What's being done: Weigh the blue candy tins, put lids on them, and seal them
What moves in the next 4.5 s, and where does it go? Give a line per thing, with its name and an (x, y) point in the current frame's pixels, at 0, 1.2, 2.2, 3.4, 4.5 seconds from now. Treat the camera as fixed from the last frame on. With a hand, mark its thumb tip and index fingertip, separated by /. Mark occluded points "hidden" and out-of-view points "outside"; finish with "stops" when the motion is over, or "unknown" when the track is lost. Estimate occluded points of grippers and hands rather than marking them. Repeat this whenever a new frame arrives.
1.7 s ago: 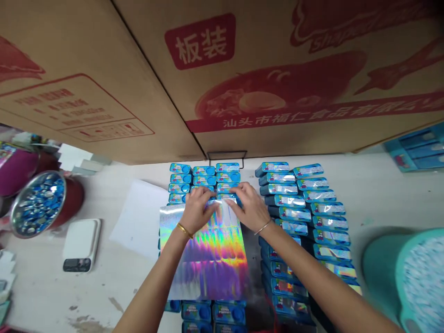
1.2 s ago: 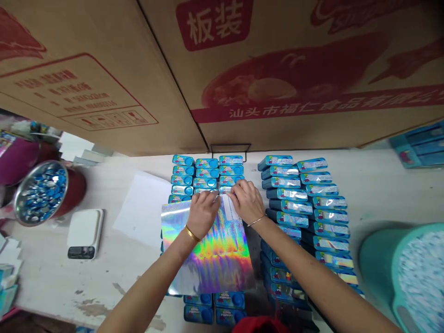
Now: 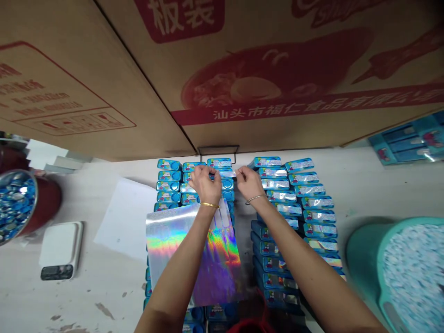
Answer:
holographic sticker sheet: (194, 254) (196, 260) stops
left hand: (217, 172)/(216, 174) (203, 212)/(206, 208) (217, 184)/(217, 187) (206, 209)/(208, 201) (196, 219)/(198, 214)
right hand: (236, 171)/(237, 178) (221, 208)/(217, 210) (239, 184)/(240, 191) (218, 218)/(214, 208) (209, 202)/(212, 187)

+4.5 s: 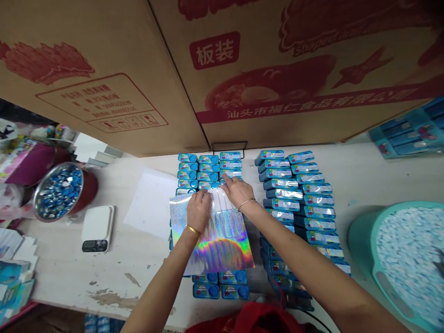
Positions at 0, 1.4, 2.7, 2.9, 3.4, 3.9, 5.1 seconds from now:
holographic sticker sheet: (210, 231) (209, 230) (208, 234) (208, 235) (208, 237) (196, 244) (196, 244)
holographic seal strip: hidden hidden hidden hidden (200, 211) (246, 193) (240, 191)
left hand: (210, 199)/(212, 196) (231, 184)/(228, 189) (202, 196)/(206, 192) (202, 198)/(206, 196) (196, 215)/(193, 217) (238, 190)/(231, 195) (229, 190)/(229, 192)
right hand: (221, 186)/(223, 175) (248, 186)/(245, 194) (220, 205)/(216, 200) (217, 205)/(214, 200) (218, 204)/(215, 200) (256, 189)/(253, 195) (249, 189)/(250, 195)

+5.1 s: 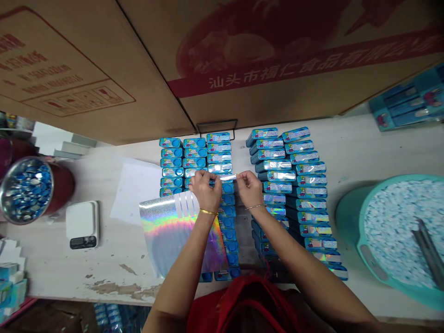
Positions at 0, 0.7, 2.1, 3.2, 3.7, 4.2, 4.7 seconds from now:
holographic sticker sheet: (182, 233) (182, 233) (182, 233) (182, 233) (186, 243) (185, 247) (180, 246)
holographic seal strip: hidden hidden (202, 211) (223, 191) stops
holographic seal strip: hidden hidden hidden hidden hidden (157, 242) (222, 215)
left hand: (216, 177)/(216, 180) (214, 179)/(202, 169) (190, 211)/(188, 215) (199, 194)/(198, 189) (163, 214)/(168, 206) (150, 245)/(150, 246) (209, 216)/(208, 220)
right hand: (237, 175)/(238, 182) (235, 171)/(238, 169) (210, 213)/(212, 220) (235, 199)/(228, 184) (180, 215)/(177, 204) (177, 217)/(176, 207) (231, 216)/(233, 223)

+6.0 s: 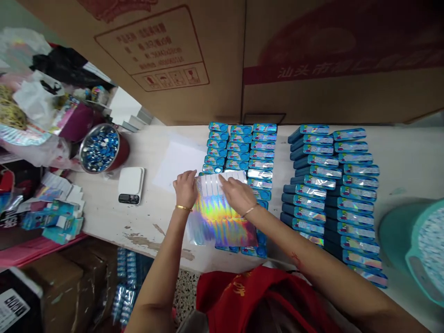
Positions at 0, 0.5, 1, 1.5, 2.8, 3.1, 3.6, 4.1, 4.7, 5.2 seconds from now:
holographic sticker sheet: (220, 209) (218, 211) (216, 208) (216, 208) (216, 212) (217, 215) (215, 216) (215, 213) (233, 232) (226, 240)
holographic seal strip: hidden hidden (232, 201) (265, 191) (261, 195) stops
holographic seal strip: hidden hidden hidden hidden hidden (190, 204) (238, 211) (226, 185) (190, 200) (191, 205)
left hand: (197, 180)/(201, 173) (199, 190)/(201, 190) (225, 199)/(220, 202) (257, 190)/(256, 192) (192, 185)/(196, 183) (189, 209)/(189, 209) (231, 207)/(226, 209) (219, 186)/(215, 185) (185, 200)/(185, 196) (190, 214)/(193, 210)
right hand: (226, 187)/(222, 176) (215, 187)/(211, 177) (243, 200)/(240, 206) (277, 192)/(273, 198) (207, 190)/(206, 180) (207, 189)/(205, 180) (248, 211)/(248, 217) (232, 182)/(235, 177) (196, 198)/(193, 185) (196, 209)/(199, 213)

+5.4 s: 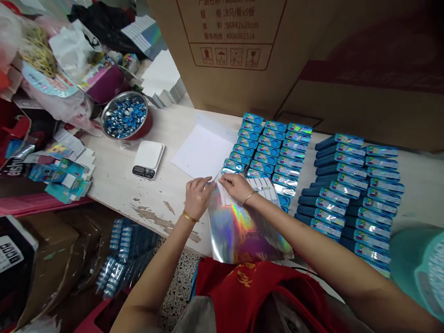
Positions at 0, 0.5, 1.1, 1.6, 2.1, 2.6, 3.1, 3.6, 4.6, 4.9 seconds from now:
holographic sticker sheet: (246, 220) (238, 198) (233, 181) (233, 181) (233, 181) (233, 185) (237, 202) (238, 192) (240, 180) (240, 180)
holographic seal strip: (216, 179) (202, 199) (276, 202) (285, 196) (282, 195) (277, 196) stops
holographic seal strip: hidden hidden hidden hidden hidden hidden hidden (203, 186) (257, 199) (294, 207)
left hand: (212, 189)/(217, 184) (198, 198)/(193, 201) (274, 195)/(267, 198) (279, 191)/(278, 193) (280, 191)/(268, 179) (215, 162)/(212, 158) (202, 173)/(206, 172) (202, 189)/(202, 190) (256, 196)/(245, 196) (289, 203)/(276, 202)
right hand: (219, 180)/(223, 188) (210, 164)/(211, 166) (288, 200)/(283, 205) (299, 196)/(292, 200) (298, 202)/(290, 193) (287, 192)/(297, 176) (208, 170)/(207, 173) (205, 165)/(205, 168) (315, 210)/(303, 212) (325, 209)/(295, 210)

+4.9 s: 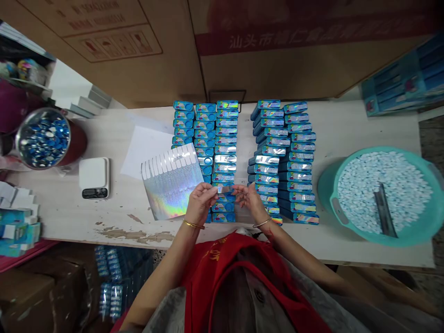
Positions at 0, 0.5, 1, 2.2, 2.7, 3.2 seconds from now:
holographic sticker sheet: (173, 182) (173, 182) (173, 182) (173, 182) (168, 194) outside
left hand: (215, 189)/(210, 190) (227, 185)/(221, 188) (225, 186)/(223, 189) (205, 180)/(194, 176) (147, 193)/(143, 197) (116, 265)/(131, 249)
right hand: (247, 183)/(233, 189) (248, 181)/(241, 186) (239, 185)/(241, 191) (236, 191)/(231, 183) (184, 175)/(190, 156) (205, 229)/(210, 183)

